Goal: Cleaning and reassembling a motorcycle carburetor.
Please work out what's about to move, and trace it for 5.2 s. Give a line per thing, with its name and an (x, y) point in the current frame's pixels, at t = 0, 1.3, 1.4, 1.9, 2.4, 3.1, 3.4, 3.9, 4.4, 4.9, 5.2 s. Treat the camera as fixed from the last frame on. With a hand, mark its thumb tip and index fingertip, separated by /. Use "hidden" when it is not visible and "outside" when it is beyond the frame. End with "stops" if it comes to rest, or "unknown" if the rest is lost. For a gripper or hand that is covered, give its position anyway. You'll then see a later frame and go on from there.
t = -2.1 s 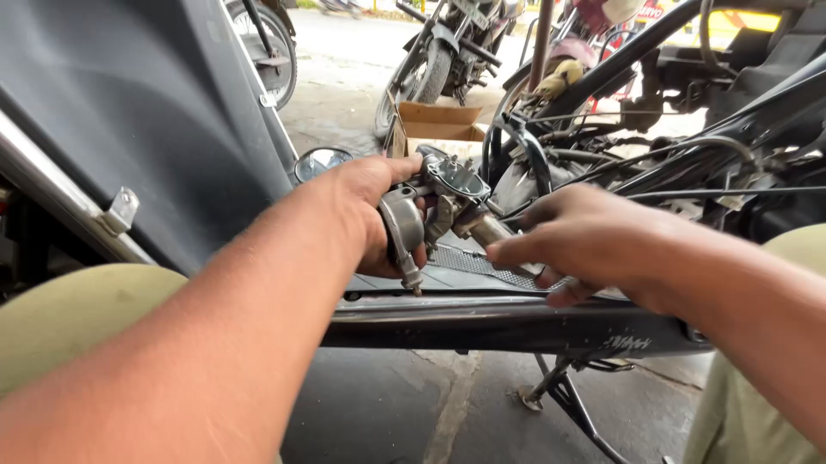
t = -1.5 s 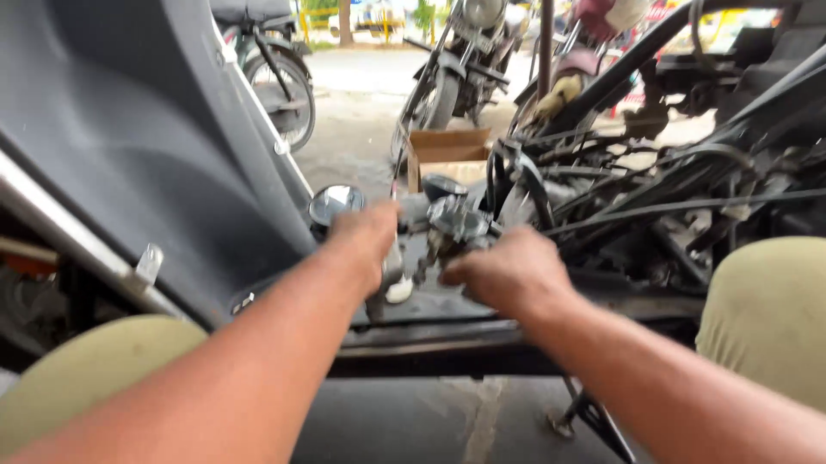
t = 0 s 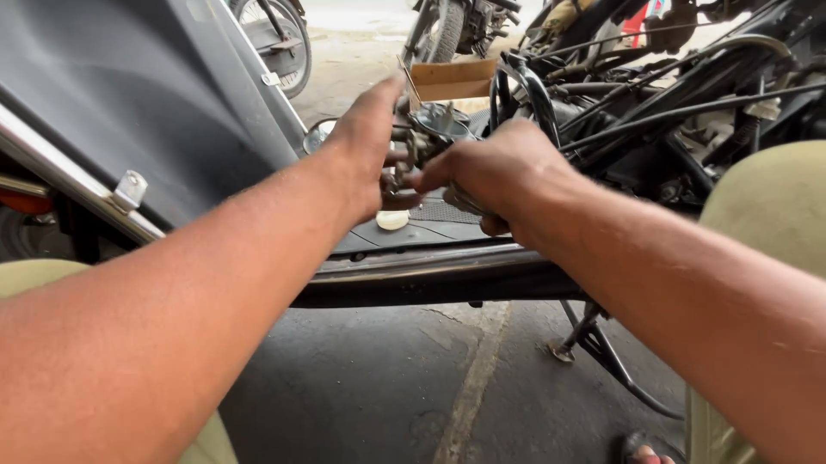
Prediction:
metal carburetor body with intake flange: (426, 144) (300, 164) (289, 173) (300, 175) (325, 153) (392, 196) (397, 208) (430, 205) stops
white plastic carburetor float: (392, 219) (392, 219) (392, 219) (392, 219) (402, 196) (416, 163) (422, 148) (438, 120) (425, 125) (414, 77) (423, 78)
left hand: (399, 80)/(401, 124) (368, 92)/(343, 97) (372, 85)/(353, 89) (357, 92)/(327, 93) (339, 74)/(348, 109) (369, 137)/(375, 155) (387, 144)/(382, 158) (398, 128)/(400, 110) (456, 143)/(425, 113) (443, 91)/(417, 96) (414, 65)/(440, 81)
right hand: (421, 184)/(447, 204) (441, 202)/(433, 202) (439, 207)/(436, 207) (426, 176)/(424, 177) (420, 211)/(428, 194) (441, 198)/(443, 192) (428, 158)/(440, 152) (444, 96)/(448, 118) (429, 96)/(432, 113) (431, 65)/(437, 89) (430, 45)/(441, 79)

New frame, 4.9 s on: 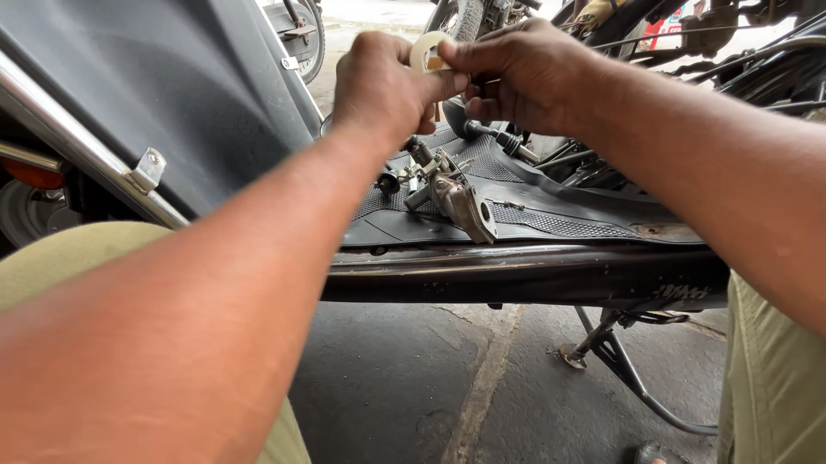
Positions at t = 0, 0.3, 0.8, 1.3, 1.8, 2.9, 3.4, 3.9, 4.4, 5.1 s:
white plastic carburetor float: (431, 53) (442, 54) (404, 65) (444, 28) (473, 40) (428, 48) (447, 70) (444, 69) (451, 67) (475, 51)
left hand: (458, 71)/(430, 77) (429, 42)/(455, 62) (401, 38)/(404, 56) (446, 26)/(429, 32) (466, 48)/(447, 53) (459, 62)/(450, 47) (445, 33)/(449, 71) (439, 35)/(447, 64) (461, 42)/(454, 65) (480, 66)/(437, 44)
right hand: (447, 43)/(451, 70) (448, 21)/(457, 58) (460, 37)/(451, 49) (453, 51)/(442, 55) (463, 58)/(464, 65) (461, 79)/(462, 81) (467, 73)/(463, 71) (466, 75)/(460, 75) (462, 78)/(462, 85) (462, 72)/(464, 74)

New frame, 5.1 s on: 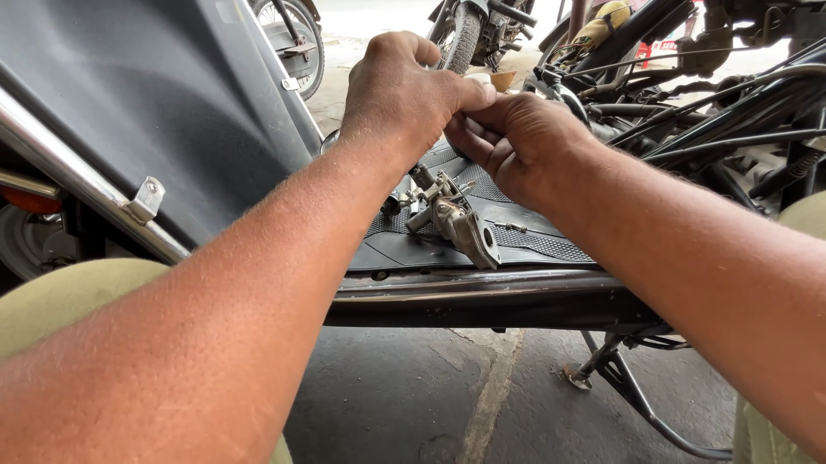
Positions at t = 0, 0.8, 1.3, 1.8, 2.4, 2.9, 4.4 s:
white plastic carburetor float: (479, 80) hidden hidden hidden hidden hidden (497, 128)
left hand: (485, 95)/(441, 73) (470, 114)/(434, 95) (468, 104)/(433, 96) (463, 130)/(418, 109) (469, 130)/(415, 109) (491, 113)/(432, 101) (428, 136)/(418, 168)
right hand: (466, 99)/(468, 100) (494, 126)/(492, 141) unknown

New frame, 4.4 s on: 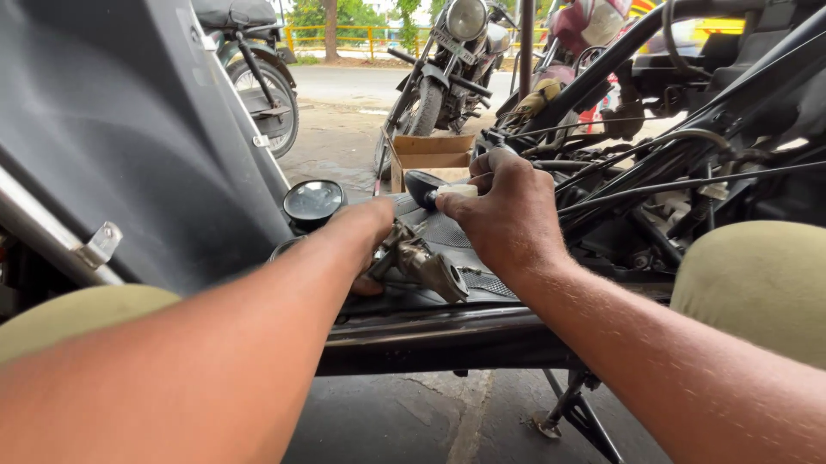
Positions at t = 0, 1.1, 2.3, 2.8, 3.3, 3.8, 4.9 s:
metal carburetor body with intake flange: (410, 255) (453, 223) (444, 221) (447, 221) (469, 221) (450, 232) (411, 252)
white plastic carburetor float: (457, 193) (457, 168) (453, 182) (450, 183) hidden hidden (410, 212)
left hand: (399, 196)/(390, 224) (397, 201)/(427, 210) (395, 203)/(423, 215) (394, 207)/(423, 218) (363, 270)/(388, 272) (402, 212)/(437, 218) (400, 193)/(407, 227)
right hand: (440, 200)/(475, 177) (442, 176)/(475, 153) (445, 184)/(464, 176) (445, 189)/(470, 169) (447, 196)/(474, 173) (445, 203)/(469, 200) (482, 178)/(497, 189)

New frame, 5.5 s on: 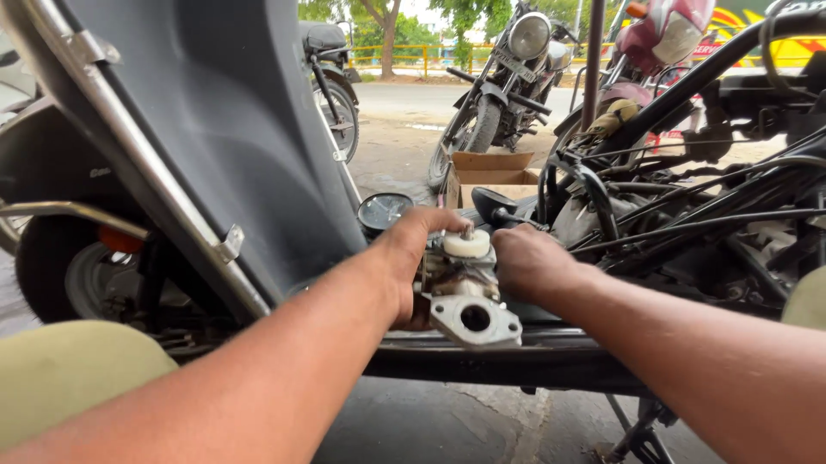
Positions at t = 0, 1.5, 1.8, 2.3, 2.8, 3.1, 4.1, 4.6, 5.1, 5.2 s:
metal carburetor body with intake flange: (465, 286) (472, 274) (472, 269) (459, 254) (461, 260) (471, 260) (485, 248) (488, 246) (488, 253) (488, 254)
white plastic carburetor float: (466, 244) (467, 238) (466, 235) (450, 220) (450, 225) (461, 225) (481, 213) (483, 212) (484, 218) (484, 219)
left hand: (464, 223)/(473, 250) (466, 221)/(474, 261) (463, 219)/(477, 255) (446, 205)/(461, 243) (446, 206)/(461, 246) (455, 209)/(470, 246) (475, 196)/(491, 231) (475, 195)/(491, 233) (478, 199)/(487, 240) (478, 200)/(487, 240)
right hand: (501, 268)/(498, 262) (501, 282)/(485, 270) (488, 277)/(481, 265) (507, 268)/(500, 264) (515, 273)/(487, 265) (492, 243)/(491, 237) (502, 195)/(501, 202) (505, 192)/(502, 199) (503, 199)/(507, 203) (502, 201)/(507, 204)

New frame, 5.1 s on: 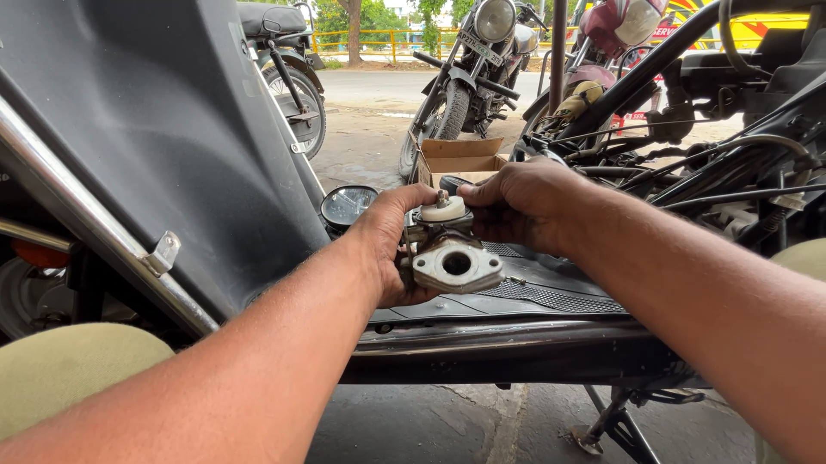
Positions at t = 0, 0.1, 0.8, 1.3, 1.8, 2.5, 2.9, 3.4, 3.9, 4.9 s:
metal carburetor body with intake flange: (449, 245) (449, 246) (442, 241) (428, 239) (426, 234) (452, 220) (459, 213) (443, 221) (431, 225) (452, 235)
white plastic carburetor float: (443, 209) (443, 210) (444, 203) (437, 199) (435, 193) (457, 179) (468, 170) (454, 179) (449, 179) (456, 198)
left hand: (435, 189)/(448, 231) (435, 189)/(448, 231) (435, 183)/(465, 230) (437, 182)/(465, 233) (435, 178)/(466, 222) (431, 175)/(452, 194) (452, 168)/(469, 181) (441, 141)/(463, 207) (454, 154)/(474, 188) (440, 187)/(469, 210)
right hand: (462, 187)/(466, 191) (461, 190)/(467, 193) (471, 182)/(470, 192) (476, 180)/(467, 190) (470, 172)/(463, 185) (485, 170)/(484, 175) (492, 156)/(485, 173) (484, 161)/(483, 174) (477, 160)/(481, 179) (481, 189)/(472, 195)

